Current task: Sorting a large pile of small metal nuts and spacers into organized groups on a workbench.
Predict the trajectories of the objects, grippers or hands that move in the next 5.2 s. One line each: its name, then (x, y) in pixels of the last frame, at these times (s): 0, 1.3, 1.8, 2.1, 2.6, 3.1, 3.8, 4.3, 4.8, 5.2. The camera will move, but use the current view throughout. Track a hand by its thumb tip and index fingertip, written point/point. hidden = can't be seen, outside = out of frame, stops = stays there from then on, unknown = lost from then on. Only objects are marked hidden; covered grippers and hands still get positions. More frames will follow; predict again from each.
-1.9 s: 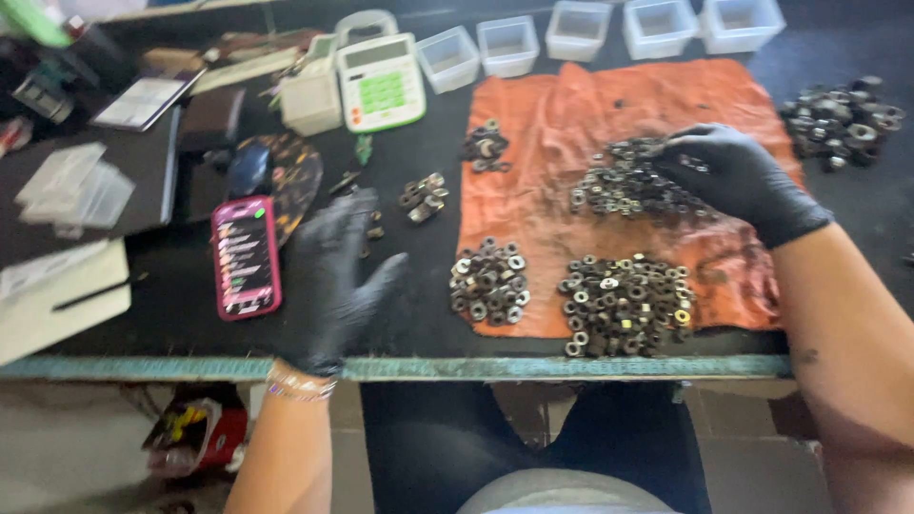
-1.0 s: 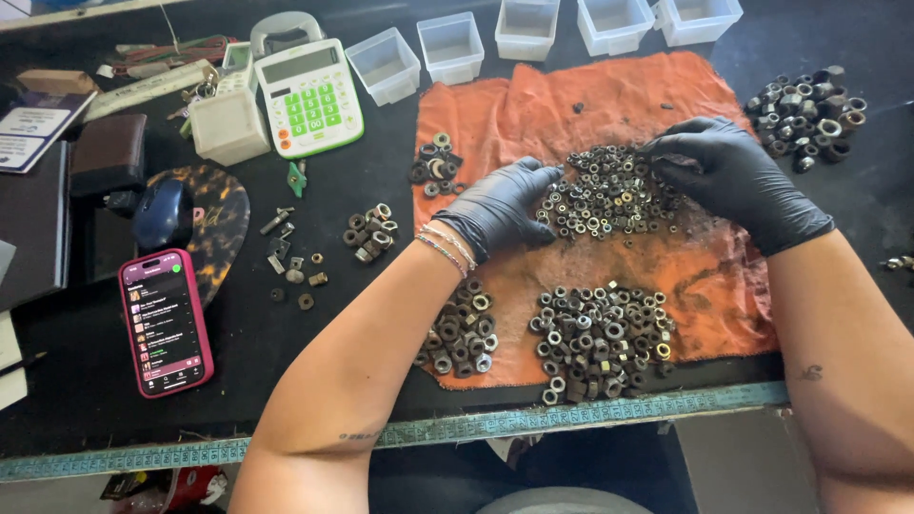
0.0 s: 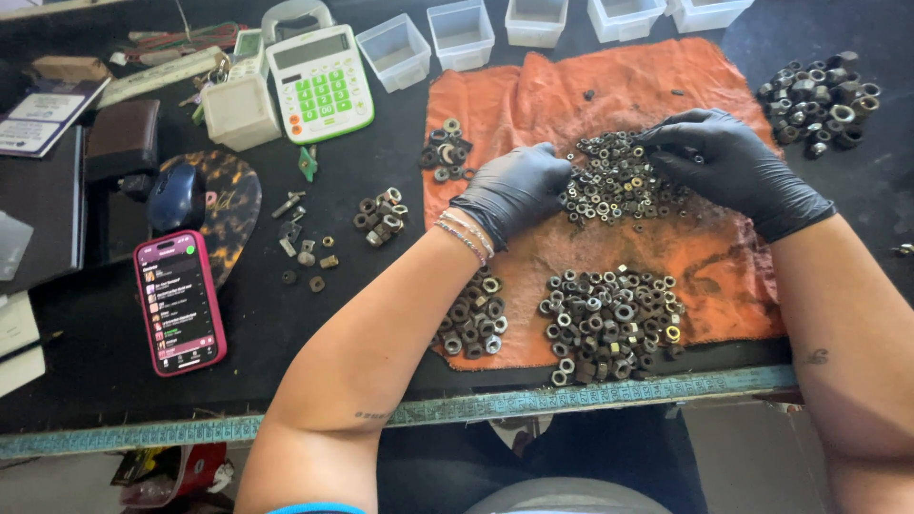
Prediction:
handful of small metal nuts: (691, 156) (692, 153) (691, 153) (692, 150) (676, 162) (676, 157) (676, 157) (664, 181) (698, 156) (808, 201)
left hand: (554, 196)/(551, 189) (578, 255)/(589, 266) (568, 247)/(598, 274) (532, 190)/(577, 191) (538, 199)/(552, 190) (531, 193)/(546, 192) (575, 231)/(589, 229) (611, 192)/(619, 174) (546, 206)/(574, 198) (553, 187)/(563, 195)
right hand: (653, 159)/(641, 144) (653, 161)/(639, 141) (652, 161)/(641, 139) (657, 158)/(647, 139) (639, 169)/(637, 160) (642, 167)/(633, 155) (643, 168)/(635, 155) (624, 200)/(625, 165) (651, 180)/(656, 157) (747, 153)/(752, 145)

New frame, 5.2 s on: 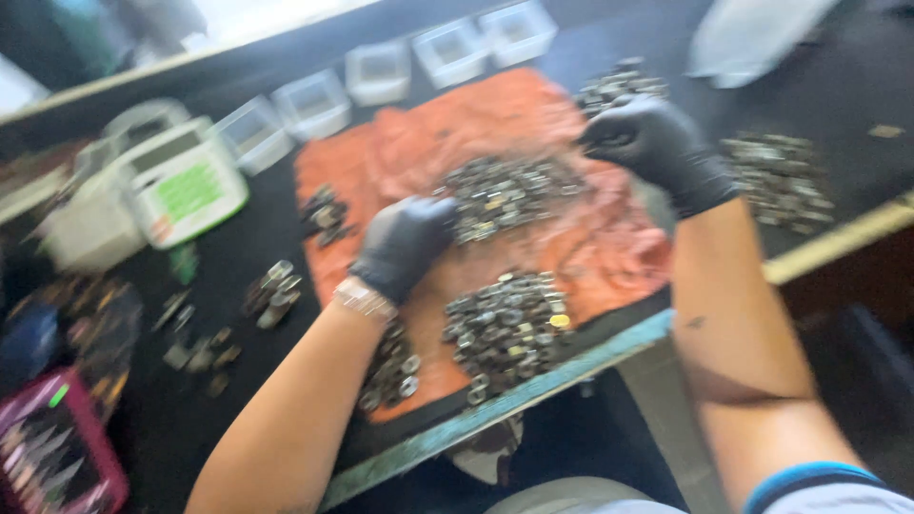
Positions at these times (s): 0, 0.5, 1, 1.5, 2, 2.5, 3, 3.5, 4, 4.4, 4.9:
handful of small metal nuts: (635, 180) (748, 197) hidden hidden hidden hidden hidden hidden hidden hidden hidden
left hand: (438, 221)/(447, 225) (435, 226)/(440, 223) (440, 235)/(444, 242) (481, 217)/(477, 204) (468, 234)/(466, 218) (436, 252)/(440, 238) (428, 225)/(430, 228) (436, 228)/(464, 206) (452, 248)/(458, 198) (447, 246)/(451, 217) (452, 248)/(449, 222)
right hand: (583, 152)/(584, 145) (724, 202)/(738, 176) (804, 196)/(810, 180) (503, 241)/(501, 215) (559, 243)/(562, 226) (732, 216)/(759, 193) (743, 230)/(753, 218) (738, 201)/(744, 187) (516, 171)/(511, 165) (511, 177)/(509, 176) (491, 287)/(479, 292)

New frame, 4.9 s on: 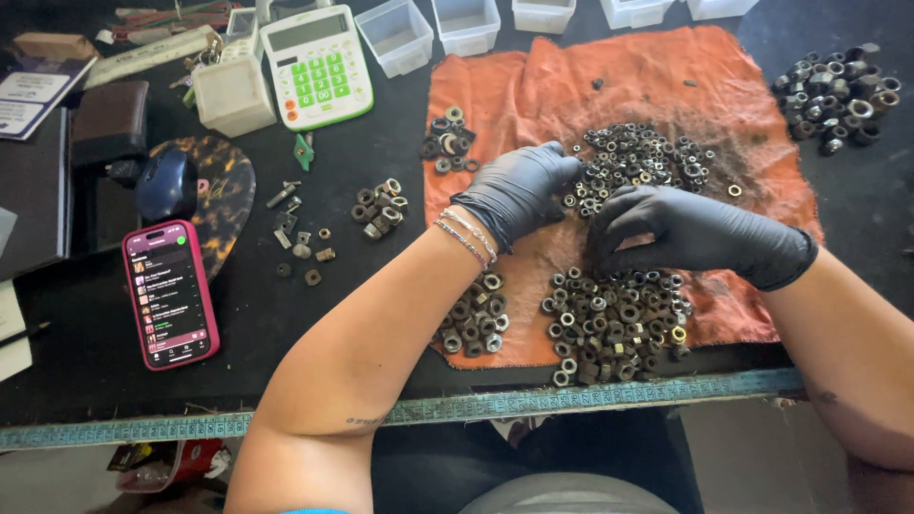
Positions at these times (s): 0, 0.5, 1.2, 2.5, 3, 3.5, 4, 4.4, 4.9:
silver hex nut: (540, 216) (540, 216) (540, 216) (540, 216) (540, 216) (540, 216) (540, 216) (540, 216) (550, 231)
left hand: (557, 214)/(565, 186) (551, 209)/(578, 179) (579, 224)/(603, 167) (571, 230)/(598, 171) (570, 229)/(595, 173) (562, 219)/(593, 173) (548, 182)/(568, 166) (547, 176)/(558, 172) (552, 177)/(573, 167)
right hand: (605, 270)/(587, 271) (634, 191)/(625, 183) (655, 163)/(633, 139) (640, 166)/(645, 152) (675, 158)/(661, 117) (645, 228)/(627, 214) (630, 197)/(621, 180) (644, 181)/(640, 166) (638, 184)/(630, 172)

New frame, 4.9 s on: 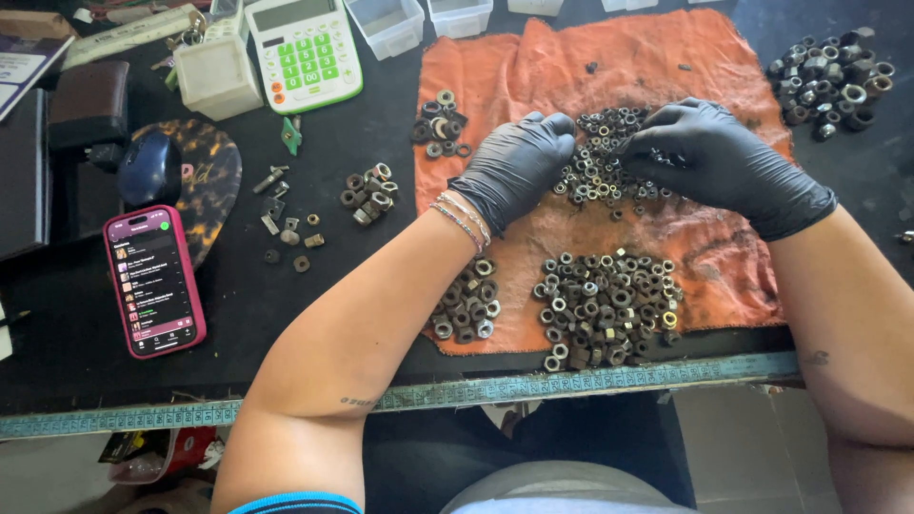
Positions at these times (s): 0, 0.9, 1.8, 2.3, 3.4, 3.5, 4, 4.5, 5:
silver hex nut: (542, 218) (563, 250) stops
left hand: (544, 164)/(565, 153) (549, 238)/(554, 240) (538, 204)/(557, 215) (542, 197)/(575, 169) (537, 210)/(583, 165) (540, 211)/(583, 167) (538, 211)/(573, 172) (541, 217)/(560, 175) (541, 218)/(561, 178)
right hand: (630, 170)/(623, 158) (630, 167)/(619, 154) (648, 150)/(642, 135) (662, 146)/(661, 133) (640, 122)/(627, 108) (623, 125)/(612, 101) (606, 132)/(596, 116) (643, 130)/(635, 119) (617, 155)/(620, 141)

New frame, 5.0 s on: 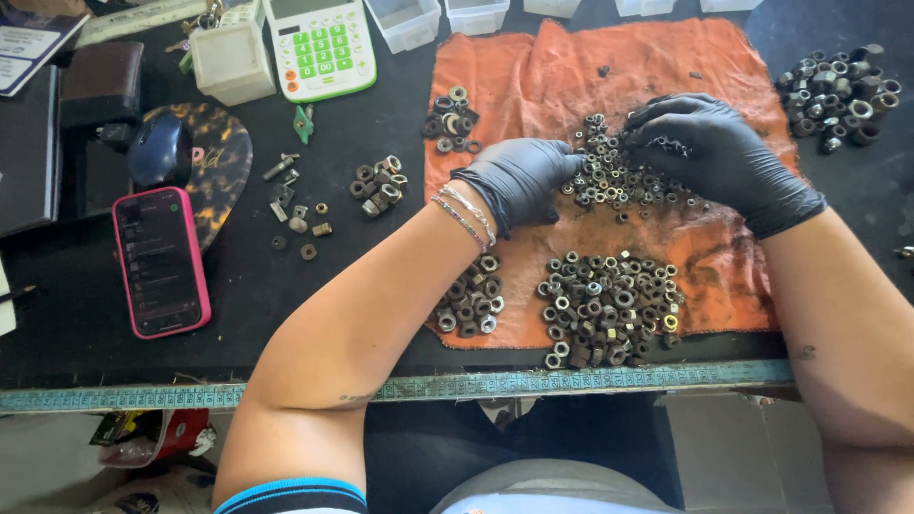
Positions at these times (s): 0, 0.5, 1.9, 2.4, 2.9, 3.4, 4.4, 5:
left hand: (548, 218)/(570, 179) (567, 227)/(595, 165) (583, 205)/(606, 130) (585, 216)/(605, 149) (569, 205)/(591, 133) (578, 206)/(592, 144) (572, 205)/(585, 158) (579, 204)/(594, 162)
right hand: (628, 158)/(631, 145) (611, 146)/(609, 138) (627, 260)/(615, 253) (630, 250)/(600, 235) (638, 141)/(632, 127) (613, 160)/(603, 132) (597, 173)/(602, 156) (614, 166)/(620, 148)

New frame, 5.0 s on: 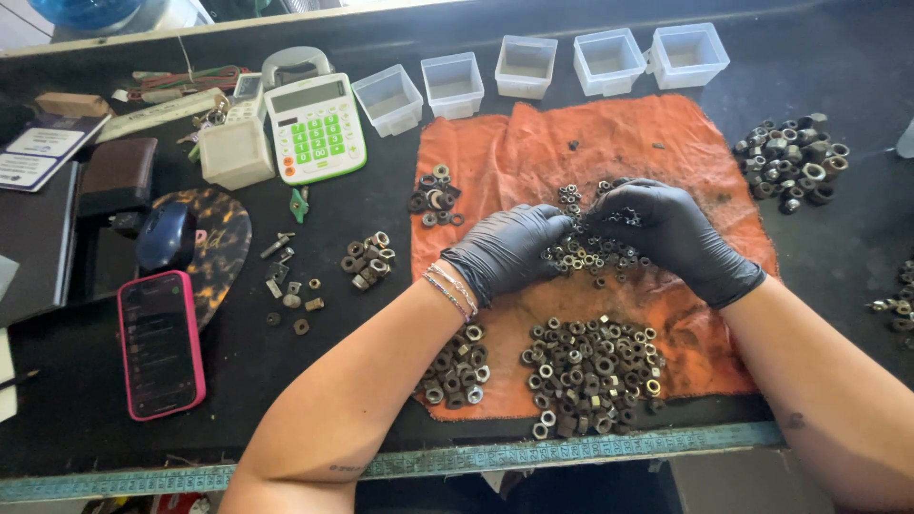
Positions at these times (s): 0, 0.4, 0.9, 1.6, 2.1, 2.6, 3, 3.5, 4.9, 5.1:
left hand: (559, 269)/(570, 230) (548, 254)/(555, 230) (549, 238)/(588, 223) (569, 266)/(569, 264) (564, 263)/(578, 266) (568, 269)/(577, 258) (558, 258)/(569, 243) (550, 252)/(550, 240) (554, 254)/(577, 218) (553, 251)/(569, 226)
right hand: (588, 234)/(591, 219) (604, 242)/(600, 227) (625, 253)/(620, 232) (665, 195)/(666, 185) (630, 208)/(626, 196) (614, 217)/(613, 204) (620, 203)/(616, 195) (597, 336)/(585, 328) (633, 230)/(620, 218) (615, 229)/(597, 224)

